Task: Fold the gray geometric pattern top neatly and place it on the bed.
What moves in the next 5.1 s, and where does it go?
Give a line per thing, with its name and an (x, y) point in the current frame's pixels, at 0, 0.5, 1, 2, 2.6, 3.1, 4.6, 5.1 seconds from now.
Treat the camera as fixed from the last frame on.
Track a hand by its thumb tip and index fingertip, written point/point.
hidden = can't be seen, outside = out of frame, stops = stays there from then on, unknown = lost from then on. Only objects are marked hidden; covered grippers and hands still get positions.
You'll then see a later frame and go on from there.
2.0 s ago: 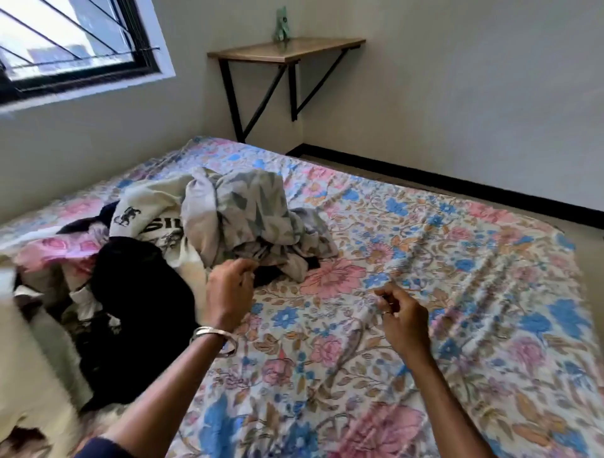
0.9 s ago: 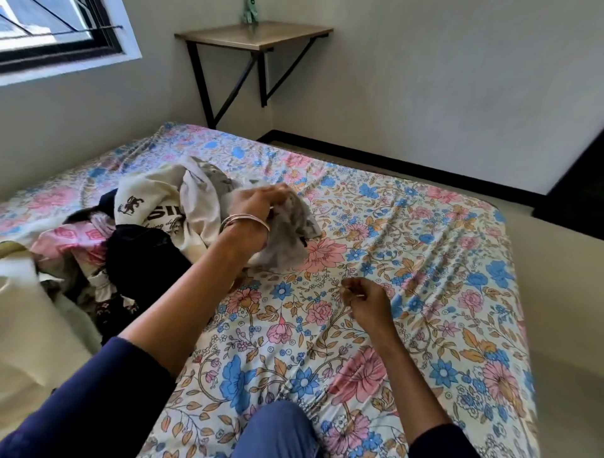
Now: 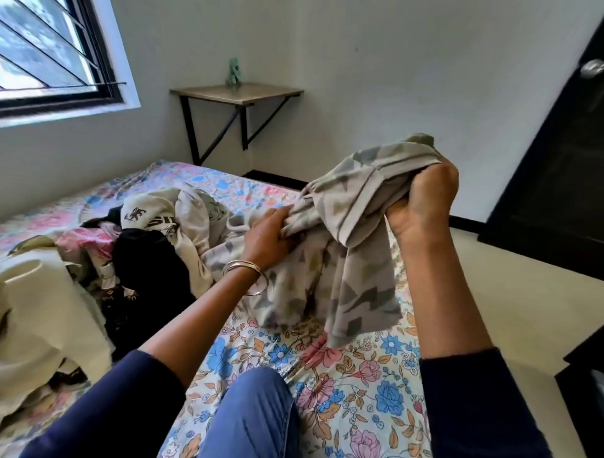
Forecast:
gray geometric pattern top: (335, 241) (362, 293) (375, 272) (329, 315) (363, 332) (326, 289) (339, 285) (348, 286)
left hand: (305, 234)/(294, 205) (407, 179)/(388, 172) (274, 173)/(259, 163) (248, 261)/(250, 224) (333, 325)/(333, 317) (250, 206)/(254, 201) (308, 234)/(305, 208) (333, 355)/(324, 334)
right hand: (401, 160)/(401, 146) (405, 192)/(393, 203) (491, 215)/(495, 177) (351, 341)/(348, 325) (375, 314)/(362, 298) (433, 281)/(434, 268) (406, 251)/(404, 235) (406, 340)/(407, 362)

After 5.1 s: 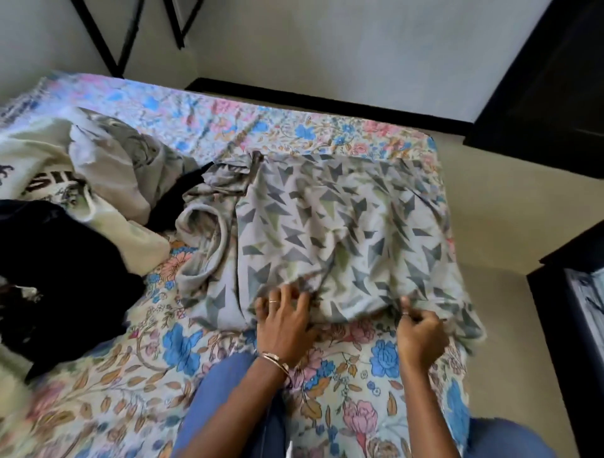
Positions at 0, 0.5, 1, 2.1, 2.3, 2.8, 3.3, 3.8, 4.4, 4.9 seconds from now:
gray geometric pattern top: (330, 236) (331, 243) (327, 264) (336, 264) (341, 263) (336, 250) (322, 275) (307, 250) (324, 70) (309, 269)
left hand: (319, 324)/(306, 298) (306, 286)/(294, 275) (161, 324)/(171, 290) (236, 277)/(253, 264) (230, 257)/(248, 250) (218, 245)/(226, 224) (199, 345)/(195, 352) (192, 193)/(196, 205) (135, 60)/(144, 33) (160, 351)/(158, 335)
right hand: (404, 293)/(404, 315) (411, 274)/(403, 283) (435, 303)/(450, 311) (378, 330)/(371, 314) (425, 295)/(419, 281) (467, 278)/(460, 259) (539, 285)/(543, 281) (453, 210)/(434, 209) (535, 62)/(507, 60) (455, 377)/(454, 344)

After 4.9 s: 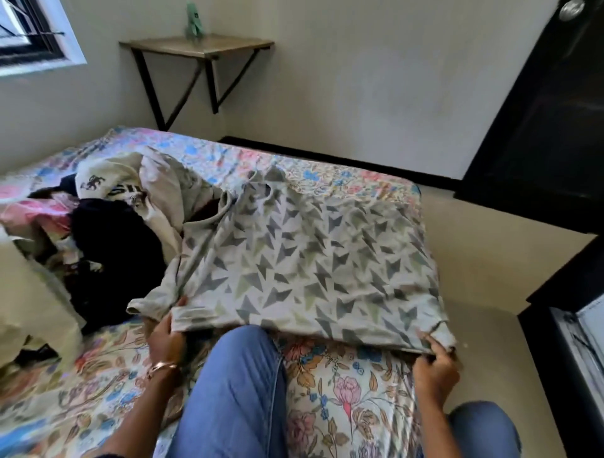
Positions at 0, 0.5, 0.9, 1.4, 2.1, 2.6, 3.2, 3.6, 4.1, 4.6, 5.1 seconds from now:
gray geometric pattern top: (307, 264) (316, 244) (322, 235) (315, 236) (320, 246) (321, 248) (322, 250) (326, 250) (325, 250) (312, 244) (313, 243)
left hand: (187, 317)/(186, 308) (212, 251)/(201, 233) (228, 242)/(220, 231) (230, 255)/(215, 264) (327, 285)/(317, 263) (388, 327)/(392, 299) (389, 327)/(392, 298) (372, 307)/(376, 292) (239, 244)/(232, 229) (213, 218)/(208, 217) (218, 247)/(212, 243)
right hand: (426, 364)/(424, 335) (434, 293)/(437, 289) (406, 276)/(410, 274) (413, 284)/(418, 289) (439, 321)/(447, 330) (467, 342)/(460, 342) (475, 334)/(481, 332) (394, 278)/(394, 269) (377, 257)/(376, 248) (256, 231)/(252, 224) (262, 221)/(262, 219)

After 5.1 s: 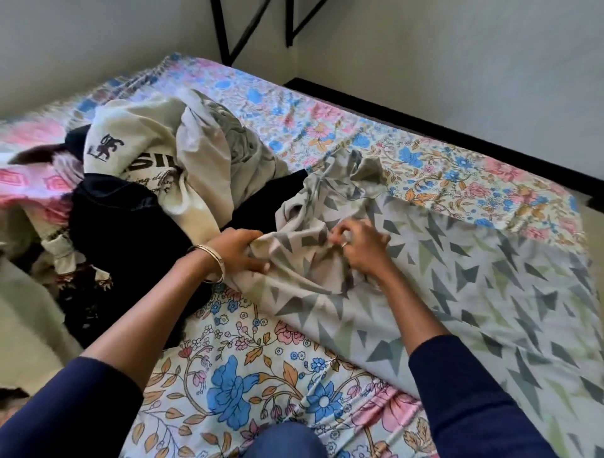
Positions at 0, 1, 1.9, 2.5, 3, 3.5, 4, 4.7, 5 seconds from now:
gray geometric pattern top: (415, 288) (400, 288) (424, 306) (429, 303) (431, 299) (408, 303) (409, 310) (425, 304) (435, 307)
left hand: (270, 261)/(262, 252) (262, 264)/(254, 246) (242, 248)/(252, 245) (255, 259)/(246, 242) (257, 266)/(247, 241) (255, 268)/(247, 241) (254, 267)/(247, 240) (253, 241)/(250, 240) (268, 239)/(254, 224)
right hand: (338, 231)/(340, 229) (329, 211)/(339, 197) (382, 264)/(391, 264) (370, 286)/(382, 278) (379, 296)/(395, 287) (375, 250)/(368, 247) (375, 244)/(378, 245) (318, 322)/(322, 307) (357, 272)/(362, 259)

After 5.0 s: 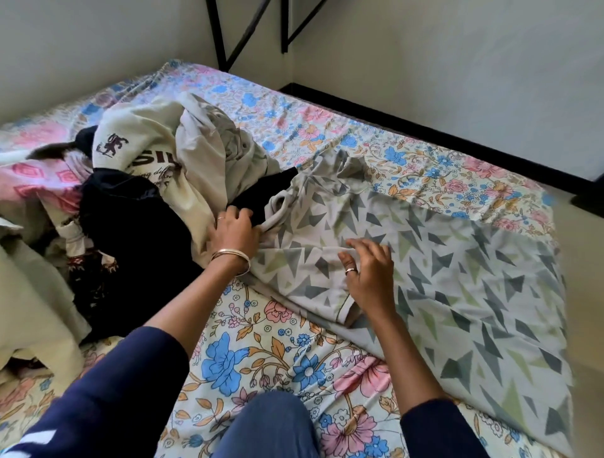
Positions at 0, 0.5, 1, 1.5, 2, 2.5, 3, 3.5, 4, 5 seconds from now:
gray geometric pattern top: (411, 288) (392, 274) (395, 273) (390, 271) (390, 274) (389, 274) (379, 276) (387, 279) (383, 279) (380, 297)
left hand: (260, 229)/(247, 216) (231, 198)/(220, 214) (240, 217)/(225, 210) (273, 245)/(268, 240) (352, 289)/(356, 262) (367, 292)/(363, 258) (396, 212)/(408, 192) (398, 198)/(389, 191) (379, 212)/(384, 204) (393, 299)/(384, 289)
right hand: (340, 257)/(346, 246) (344, 270)/(348, 257) (338, 272)/(347, 250) (396, 284)/(393, 278) (418, 284)/(416, 283) (482, 298)/(484, 308) (470, 236)/(482, 218) (530, 250)/(535, 243) outside/(602, 296) (560, 384)/(567, 352)

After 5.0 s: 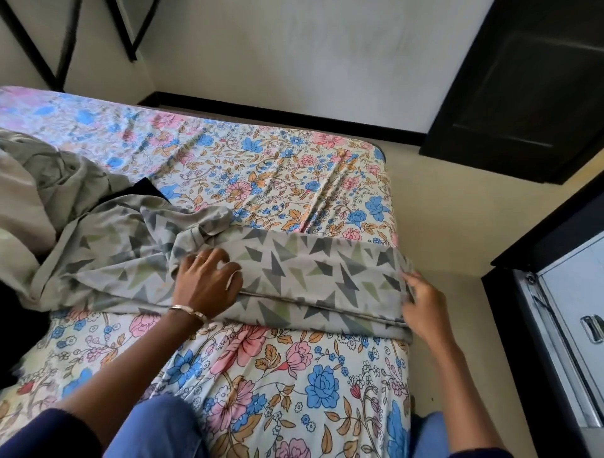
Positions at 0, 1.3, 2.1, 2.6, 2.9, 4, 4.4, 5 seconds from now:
gray geometric pattern top: (241, 276) (233, 272) (239, 267) (238, 274) (234, 282) (254, 274) (256, 270) (257, 264)
left hand: (247, 274)/(244, 268) (105, 229)/(118, 224) (86, 215)/(79, 203) (115, 307)/(102, 294) (83, 334)/(92, 313) (127, 248)/(116, 226) (135, 232)/(126, 240) (98, 202)/(104, 197)
right hand: (389, 292)/(390, 267) (202, 215)/(216, 210) (130, 318)/(129, 273) (155, 311)/(130, 294) (164, 317)/(140, 293) (208, 262)/(208, 259) (210, 263)/(211, 250) (223, 256)/(235, 245)

